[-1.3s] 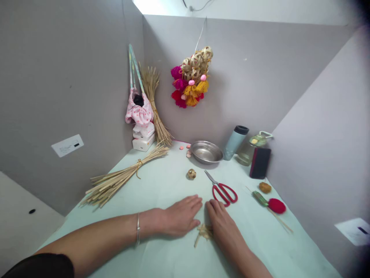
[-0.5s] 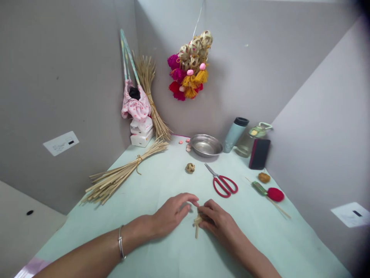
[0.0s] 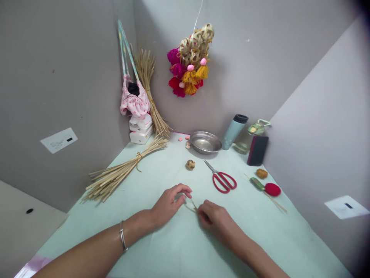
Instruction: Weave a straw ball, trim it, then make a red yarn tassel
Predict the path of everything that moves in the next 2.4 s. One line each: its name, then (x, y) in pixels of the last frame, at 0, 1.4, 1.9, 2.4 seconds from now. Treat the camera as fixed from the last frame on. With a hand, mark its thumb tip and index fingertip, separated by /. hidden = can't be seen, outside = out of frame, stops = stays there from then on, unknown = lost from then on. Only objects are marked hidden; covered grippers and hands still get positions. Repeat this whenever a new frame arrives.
left hand: (186, 197)/(191, 193) (209, 231)/(215, 229) (214, 219)/(223, 218) (208, 212)/(204, 204)

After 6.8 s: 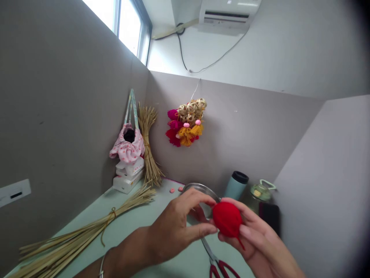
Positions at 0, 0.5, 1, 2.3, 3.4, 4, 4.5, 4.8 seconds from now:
red yarn ball: (227, 219) (226, 212) (232, 211) (218, 224) (220, 227) (235, 214) (254, 219) (245, 222)
length of red yarn: hidden hidden hidden hidden (195, 205) (188, 196) (155, 174) (149, 230)
left hand: (217, 234)/(217, 204) (208, 212)/(207, 213) (149, 154)/(145, 158) (201, 217)/(198, 219) (195, 199)/(191, 204) (179, 187)/(175, 194) (124, 157)/(126, 167) (131, 148)/(129, 169)
right hand: (238, 217)/(225, 200) (230, 205)/(220, 195) (240, 203)/(227, 206) (214, 221)/(212, 209) (219, 221)/(215, 209) (242, 211)/(234, 202) (255, 206)/(250, 199) (244, 208)/(243, 200)

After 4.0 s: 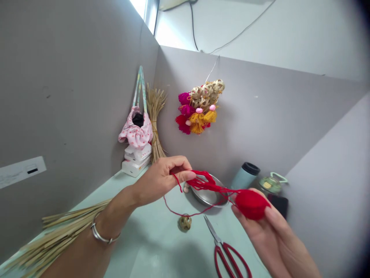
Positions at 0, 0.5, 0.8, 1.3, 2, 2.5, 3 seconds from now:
red yarn ball: (252, 204) (271, 211) (263, 213) (230, 206) (237, 215) (215, 262) outside
length of red yarn: (202, 183) (168, 159) (165, 213) (183, 253) (176, 251) (163, 257) hidden
left hand: (196, 174)/(190, 180) (140, 136)/(140, 148) (145, 128)/(142, 152) (237, 223)/(226, 202) (233, 233)/(225, 201) (194, 234)/(196, 242) unknown
right hand: (262, 202)/(252, 192) (275, 198)/(268, 191) (265, 199)/(262, 191) (231, 212)/(224, 194) (238, 208)/(231, 199) (212, 256)/(207, 257) (240, 258)/(232, 244)

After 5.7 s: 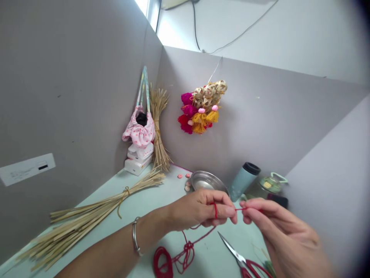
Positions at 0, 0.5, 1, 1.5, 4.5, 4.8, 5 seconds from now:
length of red yarn: (182, 255) (187, 254) (182, 255) (179, 255) (206, 232) (222, 196) (238, 194)
left hand: (242, 213)/(235, 221) (221, 182)/(229, 198) (246, 262)/(232, 242) outside/(223, 255) (189, 176)/(185, 184) (165, 159)/(160, 166) (152, 153)/(146, 158)
right hand: (245, 208)/(244, 206) (241, 211)/(246, 203) (223, 217)/(220, 222) (213, 231)/(200, 232) unknown

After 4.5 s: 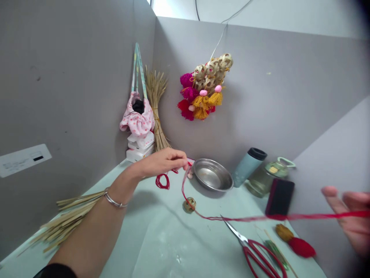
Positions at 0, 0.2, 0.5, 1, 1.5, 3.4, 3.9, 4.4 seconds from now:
length of red yarn: (208, 217) (226, 182) (242, 179) (211, 226) (207, 227) (214, 244) (227, 231) (229, 242)
left hand: (190, 163)/(186, 171) (164, 146)/(160, 154) (151, 142)/(145, 148) (210, 176)/(201, 183) (224, 199)/(223, 189) (222, 195)/(217, 202) (194, 179)/(190, 188) (206, 191)/(200, 199)

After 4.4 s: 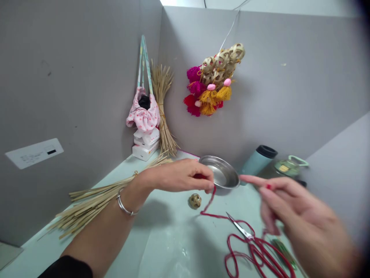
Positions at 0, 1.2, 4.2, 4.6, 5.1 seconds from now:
length of red yarn: (238, 239) (242, 228) (238, 228) (222, 234) (222, 238)
left hand: (214, 188)/(208, 195) (228, 185)/(222, 182) (160, 108)/(157, 112) (239, 173)/(233, 170) (244, 196)/(238, 195)
right hand: (261, 190)/(262, 193) (277, 182)/(286, 197) unknown

